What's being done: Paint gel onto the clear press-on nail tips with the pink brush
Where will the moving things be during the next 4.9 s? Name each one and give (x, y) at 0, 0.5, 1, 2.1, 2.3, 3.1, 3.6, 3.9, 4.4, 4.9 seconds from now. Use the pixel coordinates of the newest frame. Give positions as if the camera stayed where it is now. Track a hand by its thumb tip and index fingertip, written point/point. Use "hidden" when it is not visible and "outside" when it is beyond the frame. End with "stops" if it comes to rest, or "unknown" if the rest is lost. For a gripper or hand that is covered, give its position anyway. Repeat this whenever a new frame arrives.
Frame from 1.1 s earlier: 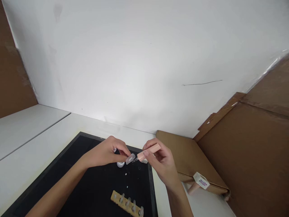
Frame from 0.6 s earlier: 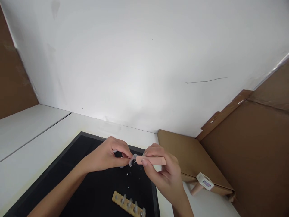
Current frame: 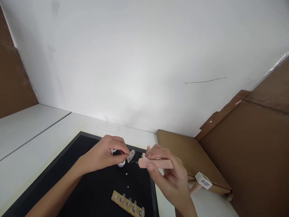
pink gel brush: (155, 163) (148, 157) (153, 166) (162, 165) (154, 167) (152, 169) (152, 168) (156, 170) (152, 167) (150, 170)
left hand: (127, 155)/(132, 160) (127, 156)/(132, 162) (126, 155)/(130, 162) (126, 157)/(133, 163) (124, 159)/(132, 164) (126, 158)/(126, 165) (127, 157)/(129, 163) (125, 156)/(126, 163) (126, 155)/(129, 160) (126, 156)/(128, 161)
right hand: (147, 158)/(149, 161) (143, 154)/(143, 157) (145, 161)/(148, 164) (157, 165)/(153, 161) (149, 167)/(145, 164) (148, 169)/(145, 166) (149, 164)/(144, 168) (149, 169)/(147, 165) (148, 165)/(143, 167) (144, 170)/(140, 168)

